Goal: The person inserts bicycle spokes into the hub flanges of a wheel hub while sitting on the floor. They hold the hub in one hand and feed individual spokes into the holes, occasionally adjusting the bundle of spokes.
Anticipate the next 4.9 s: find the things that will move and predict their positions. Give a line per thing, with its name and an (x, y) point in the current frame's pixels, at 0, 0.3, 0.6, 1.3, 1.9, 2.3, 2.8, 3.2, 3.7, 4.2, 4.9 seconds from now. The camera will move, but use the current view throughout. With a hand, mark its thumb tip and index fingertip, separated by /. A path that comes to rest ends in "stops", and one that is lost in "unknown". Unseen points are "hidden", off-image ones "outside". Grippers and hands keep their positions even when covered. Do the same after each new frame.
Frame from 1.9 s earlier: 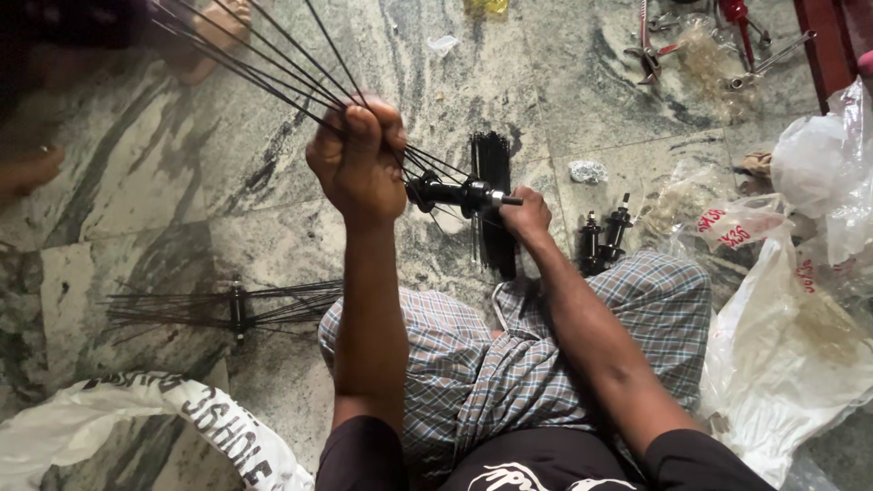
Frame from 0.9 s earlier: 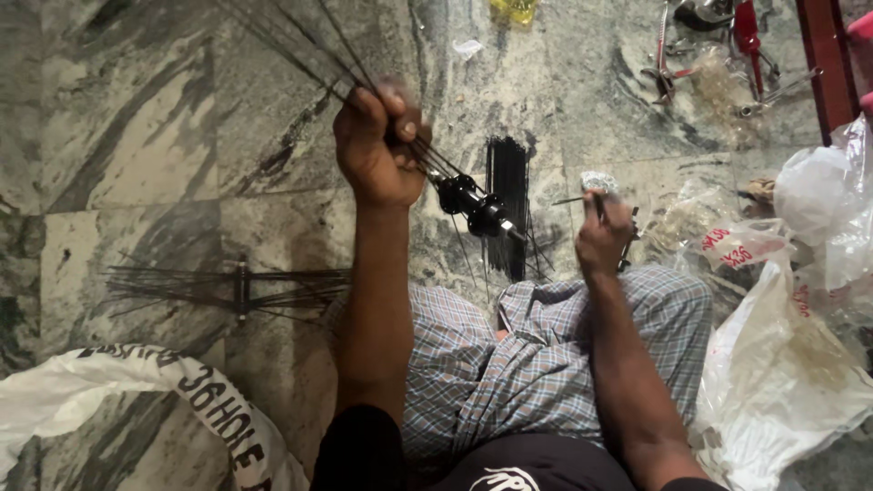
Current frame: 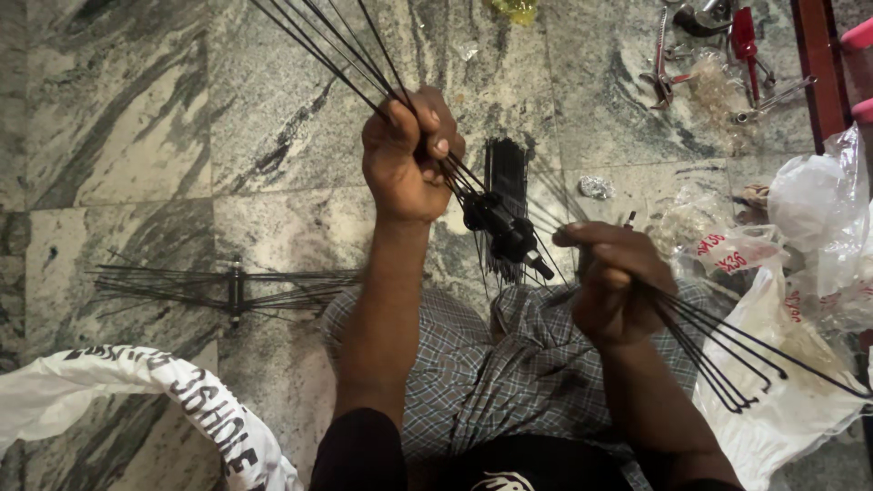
black wheel hub with spokes: (498, 225) (498, 229) (496, 227) (495, 228) (474, 196) (470, 182) (467, 183) (467, 181) (474, 178) (481, 159) (488, 158)
handful of black spokes: (641, 289) (626, 275) (621, 257) (622, 257) (653, 207) (655, 173) (624, 152) (680, 167) (643, 156) (708, 198) (671, 164)
left hand: (392, 113)/(428, 128) (392, 108)/(430, 124) (393, 107)/(428, 125) (387, 101)/(424, 119) (361, 57)/(391, 72) (361, 50)/(387, 62) (357, 51)/(384, 61) (356, 54)/(381, 63) (343, 55)/(374, 66) (320, 69)/(351, 76) (326, 71)/(360, 79)
right hand: (624, 271)/(604, 244) (588, 258)/(579, 231) (590, 236)/(583, 219) (572, 240)/(568, 220) (624, 208)/(603, 188) (614, 177)/(591, 155) (561, 150)/(544, 148) (617, 162)/(593, 156) (588, 136)/(570, 132) (679, 204)/(640, 174) (638, 161)/(612, 161)

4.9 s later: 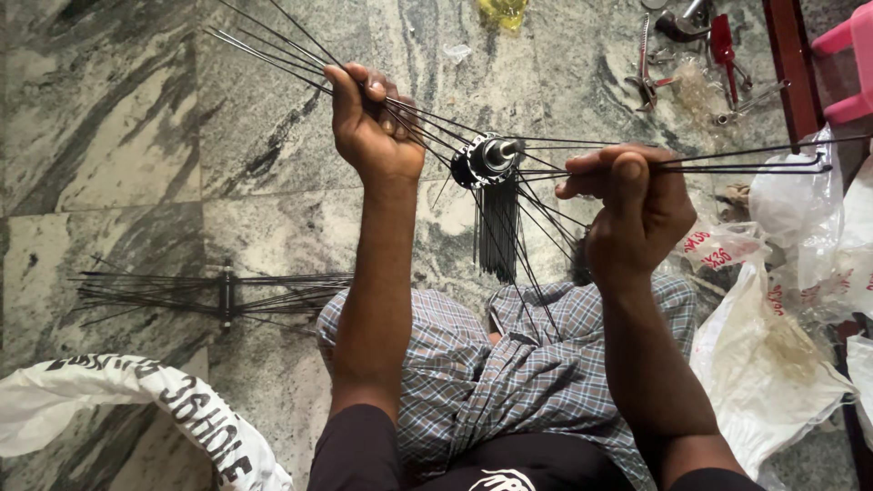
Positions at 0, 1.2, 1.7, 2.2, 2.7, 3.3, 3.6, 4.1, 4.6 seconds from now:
black wheel hub with spokes: (486, 161) (482, 161) (489, 159) (488, 153) (491, 157) (485, 159) (485, 160) (463, 169) (441, 174)
handful of black spokes: (668, 164) (659, 156) (620, 131) (726, 215) (642, 204) (630, 219) hidden hidden hidden
left hand: (323, 73)/(357, 82) (327, 73)/(360, 79) (335, 74)/(369, 81) (327, 78)/(361, 79) (332, 78)/(366, 82) (321, 80)/(354, 87) (321, 79)/(355, 84) (314, 79)/(359, 93) (312, 90)/(353, 99)
right hand: (638, 160)/(611, 162) (621, 164)/(595, 159) (550, 145)/(556, 150) (742, 213)/(714, 199) (590, 190)/(579, 178) (558, 200)/(552, 186) (562, 199)/(580, 162) (570, 189)/(569, 191) (507, 192)/(519, 202)

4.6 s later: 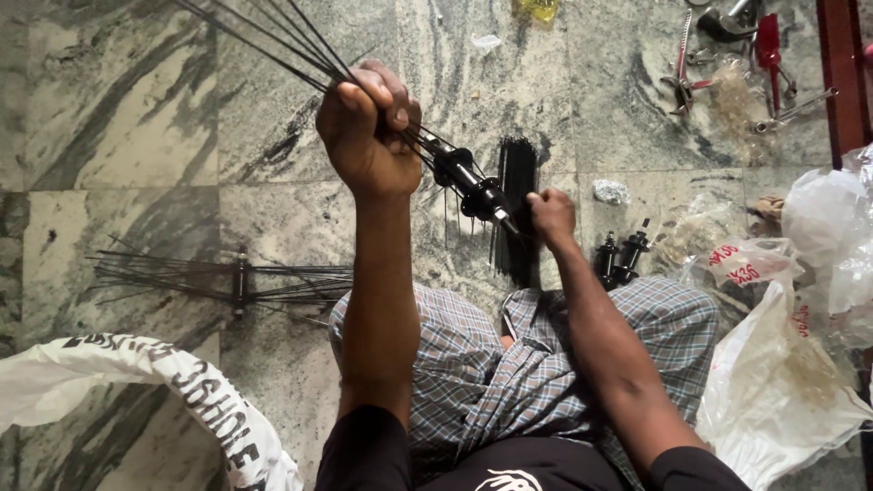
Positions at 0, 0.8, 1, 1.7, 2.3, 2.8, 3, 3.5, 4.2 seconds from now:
black wheel hub with spokes: (468, 183) (476, 159) (483, 163) (491, 165) (493, 166) (493, 176) stops
handful of black spokes: (535, 207) (771, 236) (646, 281) (614, 283) (561, 267) (669, 322) (632, 292) (609, 261) (599, 249)
left hand: (341, 90)/(382, 100) (314, 70)/(355, 83) (321, 79)/(359, 86) (318, 78)/(358, 85) (322, 77)/(364, 84) (344, 76)/(382, 87) (354, 77)/(393, 91) stops
right hand: (527, 192)/(538, 202) (802, 236)/(793, 227) (615, 280)/(607, 254) (577, 265)/(570, 247) (518, 267)/(514, 265) (665, 332)/(662, 288) (613, 289)/(614, 263) (579, 253)/(574, 231) (580, 251)/(571, 229)

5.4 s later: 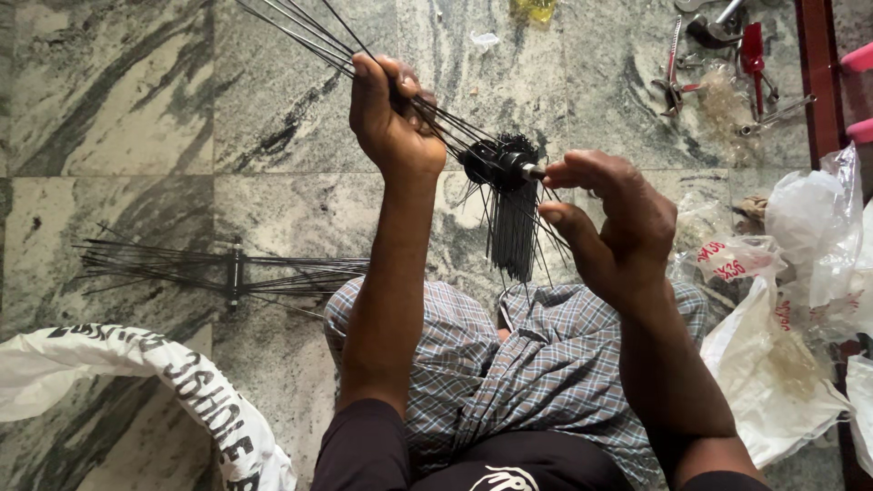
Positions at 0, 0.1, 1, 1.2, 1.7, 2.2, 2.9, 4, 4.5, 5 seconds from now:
black wheel hub with spokes: (495, 164) (495, 165) (475, 163) (478, 168) (486, 171) (475, 185) (502, 188) (501, 194) stops
handful of black spokes: hidden hidden hidden hidden (549, 211) (643, 181) (692, 199) (593, 228) (703, 277) (695, 280)
left hand: (353, 65)/(386, 78) (351, 66)/(384, 77) (377, 68)/(400, 84) (369, 68)/(393, 81) (334, 57)/(371, 71) (336, 54)/(370, 74) (380, 66)/(411, 84) (382, 71)/(409, 88) (393, 62)/(419, 80) (394, 62)/(419, 77)
right hand: (546, 204)/(571, 158) (561, 193)/(577, 158) (579, 172)/(576, 170) (519, 201)/(539, 212) (543, 207)/(544, 214) (631, 184)/(623, 181) (699, 209)/(687, 192) (555, 202)/(554, 197) (646, 259)/(628, 233) (634, 255)/(615, 236)

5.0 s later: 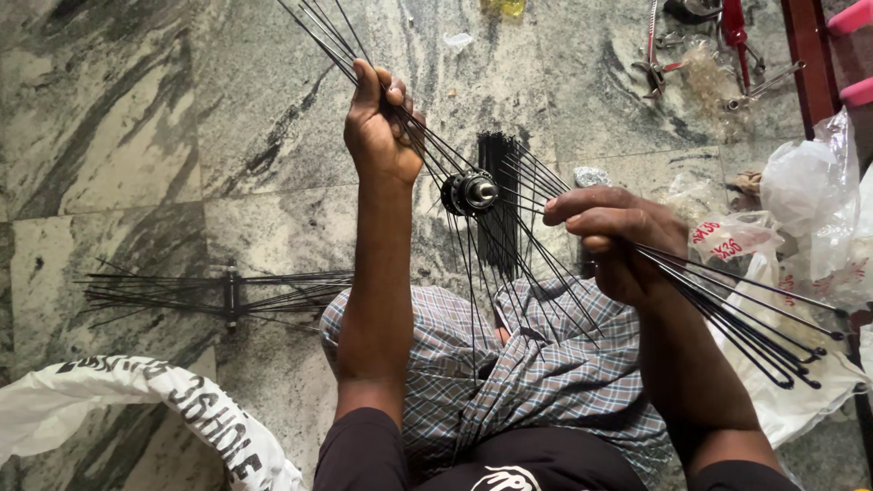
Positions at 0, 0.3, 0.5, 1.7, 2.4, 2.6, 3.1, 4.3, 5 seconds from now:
black wheel hub with spokes: (469, 192) (471, 192) (473, 192) (477, 148) (477, 149) (481, 154) (485, 153) (484, 148) (467, 142)
handful of black spokes: (655, 262) (639, 253) (611, 228) (678, 186) (679, 160) (648, 153) (656, 150) (546, 114) (569, 193)
left hand: (352, 66)/(380, 79) (353, 65)/(382, 79) (354, 65)/(382, 80) (309, 84)/(343, 86) (314, 83)/(348, 87) (319, 79)/(352, 84) (327, 78)/(360, 83) (328, 79)/(360, 86) (298, 91)/(332, 93)
right hand: (593, 241)/(576, 223) (573, 231)/(558, 218) (547, 196)/(539, 193) (635, 168)/(612, 155) (637, 145)/(609, 143) (582, 142)/(572, 145) (638, 143)/(621, 139) (532, 130)/(528, 139) (563, 214)/(557, 209)

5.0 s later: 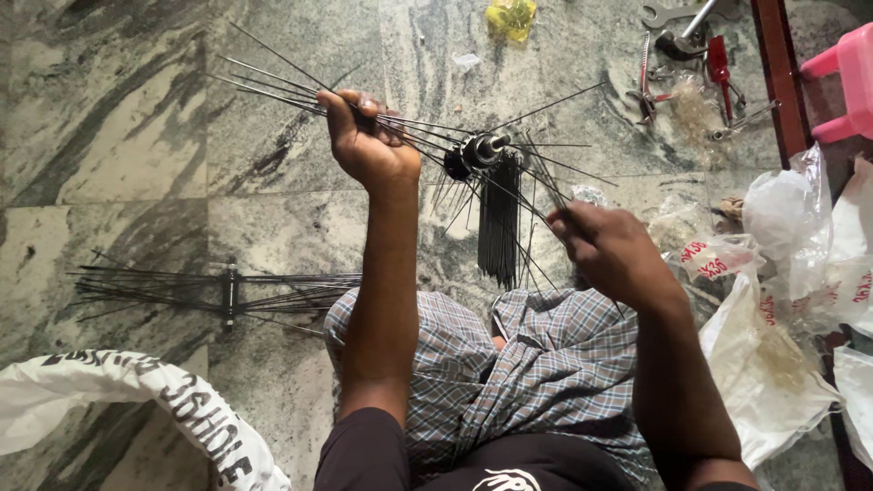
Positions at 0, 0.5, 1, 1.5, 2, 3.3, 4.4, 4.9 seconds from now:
black wheel hub with spokes: (473, 155) (480, 152) (489, 160) stops
handful of black spokes: (566, 207) (707, 227) (667, 199) (666, 192) (594, 153) (667, 192) (671, 183) (669, 178)
left hand: (317, 97)/(349, 101) (324, 96)/(356, 100) (338, 93)/(370, 98) (340, 94)/(370, 99) (346, 94)/(378, 98) (354, 90)/(383, 97) stops
right hand: (560, 226)/(554, 222) (675, 248)/(637, 246) (607, 203)/(585, 190) (608, 196)/(585, 183) (542, 164)/(543, 167) (620, 192)/(600, 178) (645, 180)/(618, 172) (643, 178)/(617, 169)

